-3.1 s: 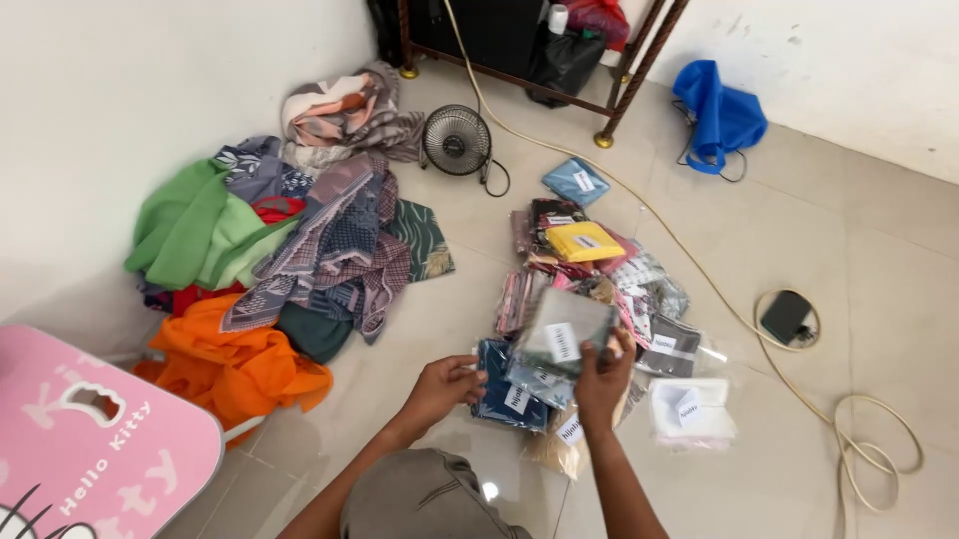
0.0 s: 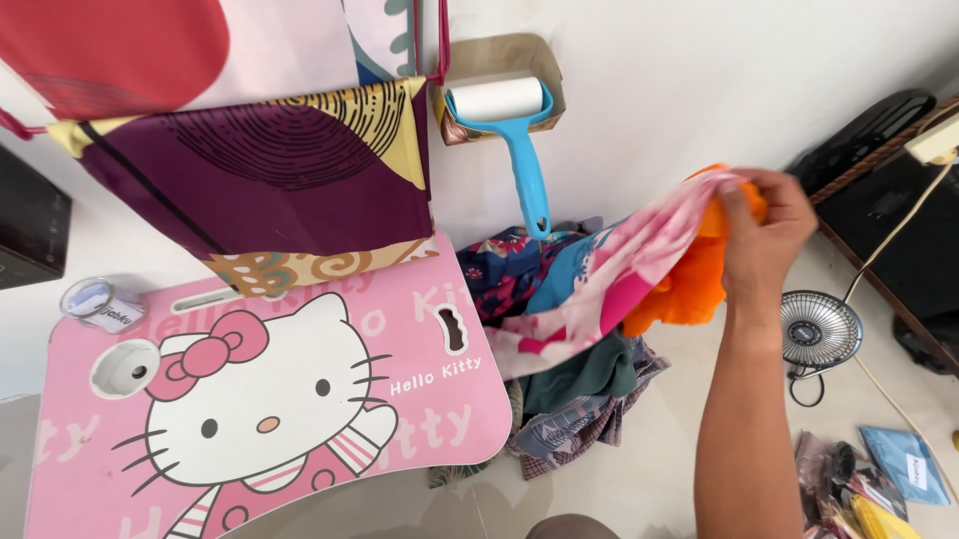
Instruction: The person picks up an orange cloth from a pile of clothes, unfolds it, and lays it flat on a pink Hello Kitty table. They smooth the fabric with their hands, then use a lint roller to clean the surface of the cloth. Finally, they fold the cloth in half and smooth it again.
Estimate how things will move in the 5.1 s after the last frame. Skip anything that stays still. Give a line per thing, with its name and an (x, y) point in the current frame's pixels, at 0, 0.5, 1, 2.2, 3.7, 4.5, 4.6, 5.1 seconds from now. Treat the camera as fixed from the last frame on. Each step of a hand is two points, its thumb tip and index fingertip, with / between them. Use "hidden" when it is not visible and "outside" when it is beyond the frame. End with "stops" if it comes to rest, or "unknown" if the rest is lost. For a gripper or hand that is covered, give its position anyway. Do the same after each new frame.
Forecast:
orange cloth: (689, 269) (647, 323) (681, 320) outside outside (230, 525) (236, 519) (242, 533)
pink and white patterned cloth: (607, 292) (565, 346) (543, 402) stops
right hand: (729, 189)/(733, 183) (625, 244)/(637, 226) (727, 265)/(719, 297) (345, 470)/(410, 503) (248, 420)/(198, 456) (602, 177)/(574, 169) (624, 181)/(597, 176) (496, 217)/(474, 232)

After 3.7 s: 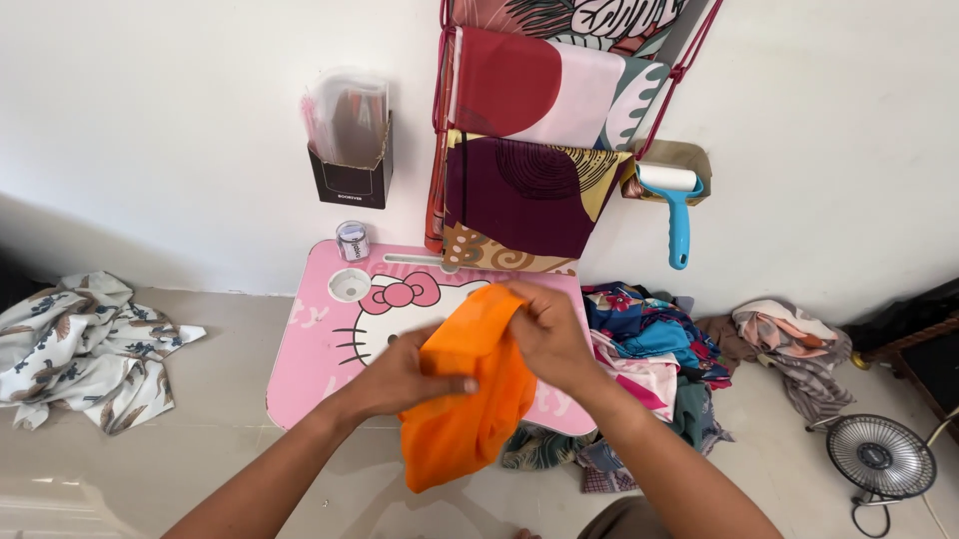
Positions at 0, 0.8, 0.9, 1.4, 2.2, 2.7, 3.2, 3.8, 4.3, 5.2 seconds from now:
orange cloth: (468, 392) (466, 362) (450, 373) (470, 370) (498, 368) (470, 393) (460, 394) (461, 412) (467, 421) (457, 410)
left hand: (457, 390)/(456, 365) (362, 382)/(346, 372) (315, 353)/(311, 337) (392, 340)/(429, 323) (384, 326)/(393, 319) (405, 297)/(418, 311) (402, 284)/(423, 291) (449, 308)/(474, 330) (484, 363)/(495, 329) (383, 275)/(393, 271)
right hand: (508, 300)/(482, 308) (731, 226)/(715, 219) (742, 235)/(726, 228) (655, 239)/(640, 245) (653, 270)/(639, 269) (562, 296)/(549, 301) (543, 300)/(528, 288) (494, 326)/(483, 326) (521, 299)/(515, 302) (618, 261)/(615, 260)

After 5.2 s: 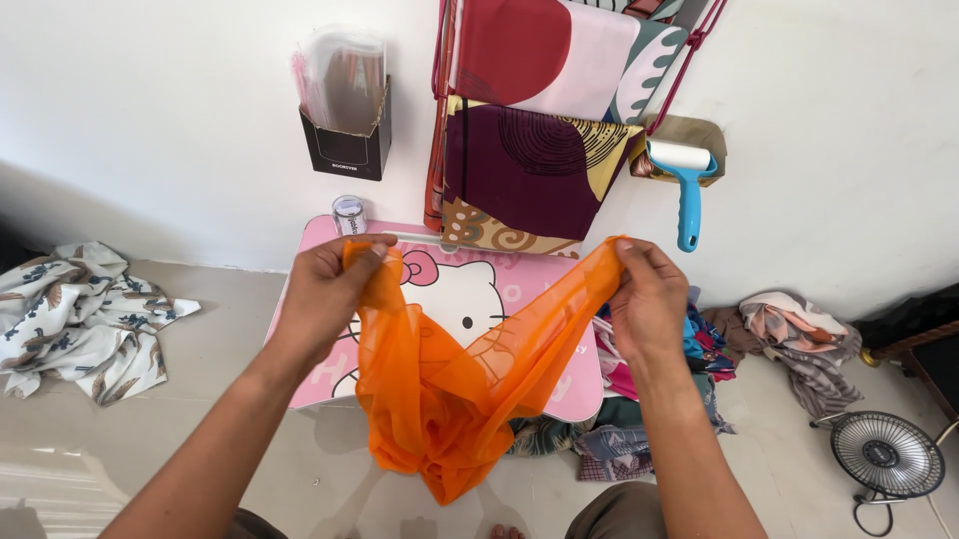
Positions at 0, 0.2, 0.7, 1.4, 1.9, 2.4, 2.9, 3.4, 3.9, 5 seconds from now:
orange cloth: (450, 392) (453, 397) (456, 413) (455, 424) (459, 406) (473, 383) (454, 340) (401, 332) (432, 402) (412, 415)
left hand: (376, 251)/(388, 248) (420, 289)/(435, 257) (446, 306)/(477, 308) (442, 289)/(473, 313) (442, 357)/(460, 358) (343, 377)/(332, 380) (260, 247)/(261, 248) (140, 238)/(135, 209) (398, 302)/(395, 249) (445, 309)/(459, 300)
right hand: (621, 245)/(618, 244) (553, 276)/(551, 263) (488, 297)/(486, 293) (461, 336)/(461, 320) (513, 304)/(513, 307) (679, 281)/(677, 280) (675, 259)/(674, 256) (733, 268)/(744, 255) (578, 287)/(582, 278) (452, 369)/(456, 355)

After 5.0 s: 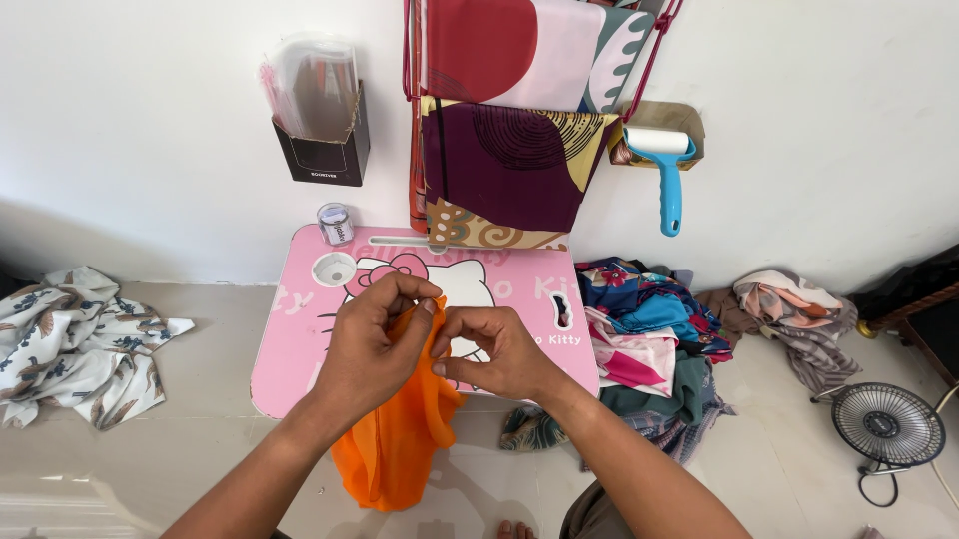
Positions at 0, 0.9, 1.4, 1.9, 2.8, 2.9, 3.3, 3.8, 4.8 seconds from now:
orange cloth: (396, 419) (377, 387) (373, 386) (365, 392) (356, 394) (350, 390) (342, 373) (341, 384) (398, 436)
left hand: (423, 310)/(436, 300) (331, 254)/(318, 236) (320, 248)/(308, 236) (324, 257)/(312, 245) (266, 237)/(249, 226) (250, 235)/(229, 223) (192, 235)/(179, 219) (197, 253)/(181, 220) (417, 349)/(427, 338)
right hand: (435, 370)/(438, 356) (434, 399)/(438, 389) (430, 373)/(440, 355) (419, 372)/(409, 357) (417, 435)/(417, 421) (421, 432)/(430, 417) (442, 388)/(468, 374) (442, 376)/(467, 359) (434, 372)/(443, 360)

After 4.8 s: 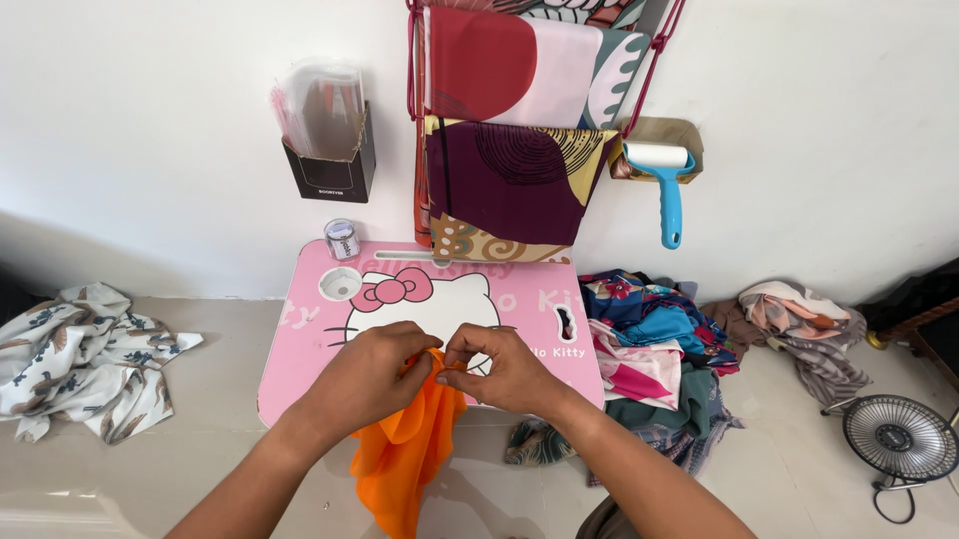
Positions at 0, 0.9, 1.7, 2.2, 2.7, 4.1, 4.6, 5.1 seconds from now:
orange cloth: (405, 442) (413, 430) (409, 428) (402, 406) (399, 402) (392, 396) stops
left hand: (424, 355)/(434, 345) (429, 337)/(438, 326) (421, 337)/(437, 325) (327, 290)/(347, 278) (353, 302)/(374, 295) (325, 291)/(345, 284) (330, 291)/(344, 282) (322, 289)/(330, 280)
right hand: (440, 378)/(449, 367) (428, 361)/(435, 349) (415, 392)/(423, 387) (447, 397)/(460, 387) (434, 414)/(462, 405) (445, 400)/(466, 392) (458, 390)/(473, 381) (467, 366)/(483, 356)

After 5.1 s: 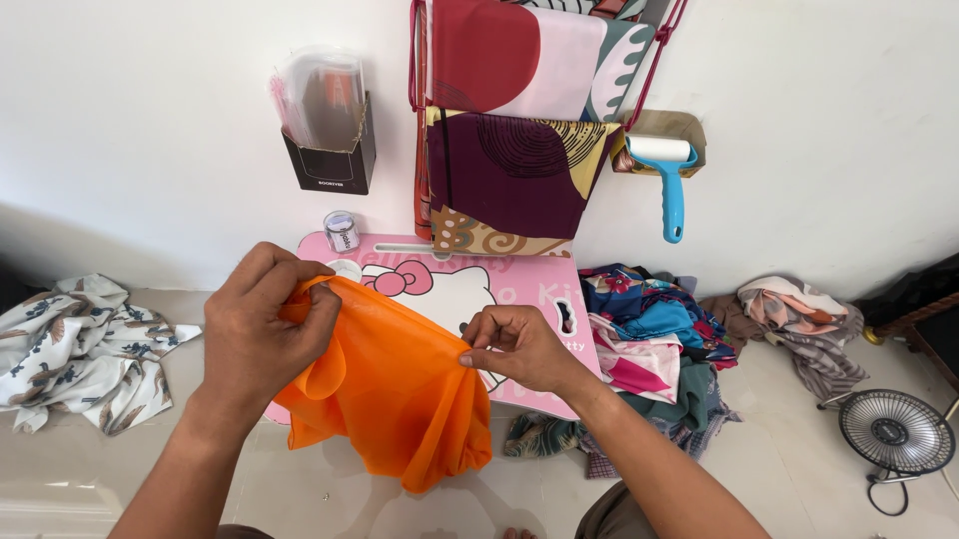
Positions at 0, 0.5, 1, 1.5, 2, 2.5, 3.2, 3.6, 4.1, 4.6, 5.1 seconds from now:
orange cloth: (396, 386) (415, 410) (421, 421) (405, 413) (407, 425) (400, 419) (403, 396) (400, 389) (385, 398) (382, 412) (386, 398)
left hand: (317, 284)/(325, 274) (404, 346)/(405, 314) (408, 353)/(414, 346) (396, 353)/(394, 366) (392, 348)/(392, 362) (388, 342)/(380, 361) (341, 307)/(327, 337) (355, 309)/(340, 337) (352, 307)/(346, 331) (376, 325)/(375, 342) (350, 310)/(346, 329)
right hand: (465, 360)/(481, 350) (460, 359)/(461, 348) (448, 372)/(449, 347) (448, 341)/(454, 346) (421, 382)/(435, 380) (424, 381)/(427, 371) (455, 373)/(457, 345) (452, 366)/(452, 348) (426, 361)/(440, 357) (401, 376)/(403, 365) (430, 361)/(421, 363)

